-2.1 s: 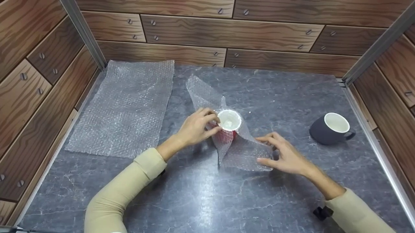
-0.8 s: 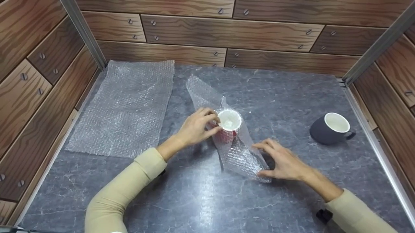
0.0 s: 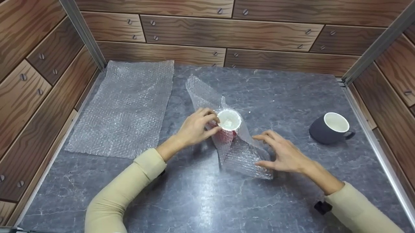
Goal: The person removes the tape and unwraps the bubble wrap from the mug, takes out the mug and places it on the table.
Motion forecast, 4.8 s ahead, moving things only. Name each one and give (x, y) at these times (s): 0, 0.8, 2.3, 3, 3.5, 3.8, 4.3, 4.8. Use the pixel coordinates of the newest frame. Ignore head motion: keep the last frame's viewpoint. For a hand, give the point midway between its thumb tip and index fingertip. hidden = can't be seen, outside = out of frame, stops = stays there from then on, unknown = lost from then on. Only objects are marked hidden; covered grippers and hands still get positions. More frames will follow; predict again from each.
right hand: (259, 153) (249, 137) (240, 135) (239, 134) (242, 133) (245, 131) (249, 128) (253, 126)

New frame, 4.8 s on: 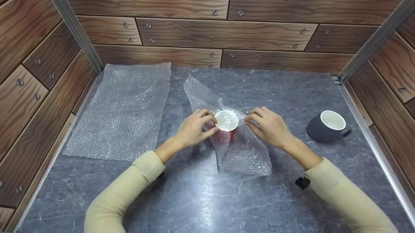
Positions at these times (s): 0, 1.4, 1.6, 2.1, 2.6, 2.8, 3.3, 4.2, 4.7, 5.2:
right hand: (251, 126) (260, 126) (261, 126) (263, 126) (265, 126) (266, 126) (270, 127) (269, 128) (263, 130) (262, 131)

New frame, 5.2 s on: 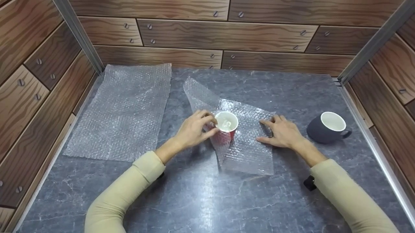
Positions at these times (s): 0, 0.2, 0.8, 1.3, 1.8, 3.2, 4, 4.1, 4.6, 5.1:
right hand: (262, 132) (262, 132) (265, 130) (255, 128) (245, 127) (240, 132) stops

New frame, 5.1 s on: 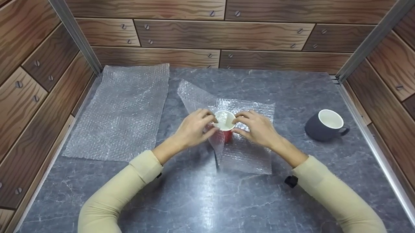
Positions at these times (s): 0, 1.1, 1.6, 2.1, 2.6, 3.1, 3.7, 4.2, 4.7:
left hand: (223, 129) (218, 135) (210, 138) (202, 143) (195, 149) (191, 152) (189, 157) (191, 159) (195, 157)

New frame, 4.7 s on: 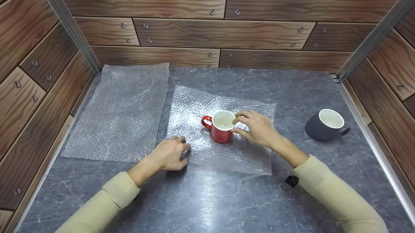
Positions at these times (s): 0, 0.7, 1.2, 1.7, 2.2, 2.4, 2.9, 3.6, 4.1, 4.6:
red mug: (222, 127) (222, 127) (223, 127) (223, 127) (223, 127) (223, 127) (222, 127) (222, 128) (228, 130) (239, 132)
left hand: (194, 157) (203, 159) stops
right hand: (238, 131) (237, 130) (233, 126) (230, 124) (230, 127) (230, 128) (228, 128) (228, 130) (234, 133) (245, 135)

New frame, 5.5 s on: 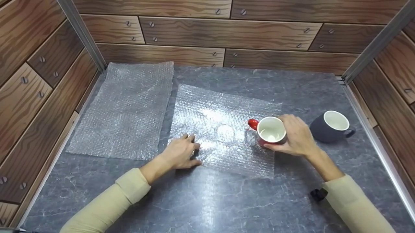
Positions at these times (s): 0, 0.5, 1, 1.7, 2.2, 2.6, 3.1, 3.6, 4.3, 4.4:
red mug: (269, 133) (286, 135) (300, 139) (302, 140) (306, 141) stops
right hand: (274, 136) (291, 137) (305, 142) (306, 142) (309, 143) (311, 144) (311, 139) (295, 136) (269, 139) (266, 139)

